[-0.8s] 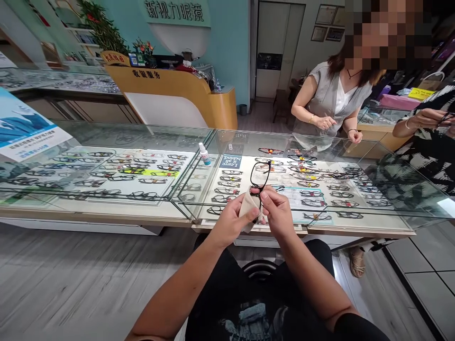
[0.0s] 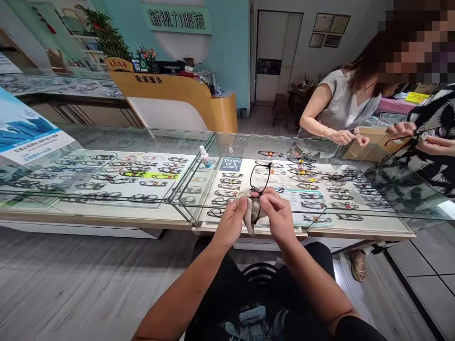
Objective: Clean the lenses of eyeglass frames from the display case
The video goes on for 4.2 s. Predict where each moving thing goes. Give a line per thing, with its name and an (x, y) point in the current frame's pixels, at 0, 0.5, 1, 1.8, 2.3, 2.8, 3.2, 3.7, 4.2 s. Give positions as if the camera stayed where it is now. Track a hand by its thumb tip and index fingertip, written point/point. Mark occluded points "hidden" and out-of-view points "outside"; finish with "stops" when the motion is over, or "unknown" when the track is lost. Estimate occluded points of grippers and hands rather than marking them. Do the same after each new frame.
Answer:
black-framed eyeglasses: (259, 193) (252, 211) (254, 211) (255, 211) (255, 211) (258, 210) (253, 210) (273, 194) (271, 190)
beige cleaning cloth: (250, 211) (240, 201) (245, 196) (245, 193) (247, 193) (246, 192) (243, 191) (216, 173) hidden
left hand: (246, 196)/(255, 201) (231, 183)/(241, 189) (247, 190)/(245, 202) (248, 188)/(250, 196) (249, 184)/(252, 194) (247, 187)/(252, 194) (245, 184)/(249, 191) (223, 176)/(219, 170) (246, 191)/(235, 159)
right hand: (257, 198)/(249, 205) (254, 212)/(246, 219) (256, 213)/(246, 218) (256, 212)/(245, 218) (257, 212)/(248, 219) (259, 211)/(251, 219) (252, 211)/(245, 220) (275, 196)/(268, 206) (273, 186)/(270, 201)

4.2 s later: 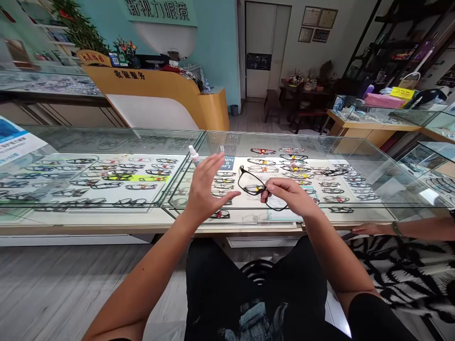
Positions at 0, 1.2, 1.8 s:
black-framed eyeglasses: (264, 189) (248, 166) (222, 87)
left hand: (239, 191)/(225, 159) (239, 176)/(228, 154) (208, 122)/(166, 63)
right hand: (266, 186)/(264, 200) (254, 168)/(254, 162) (256, 123)/(282, 71)

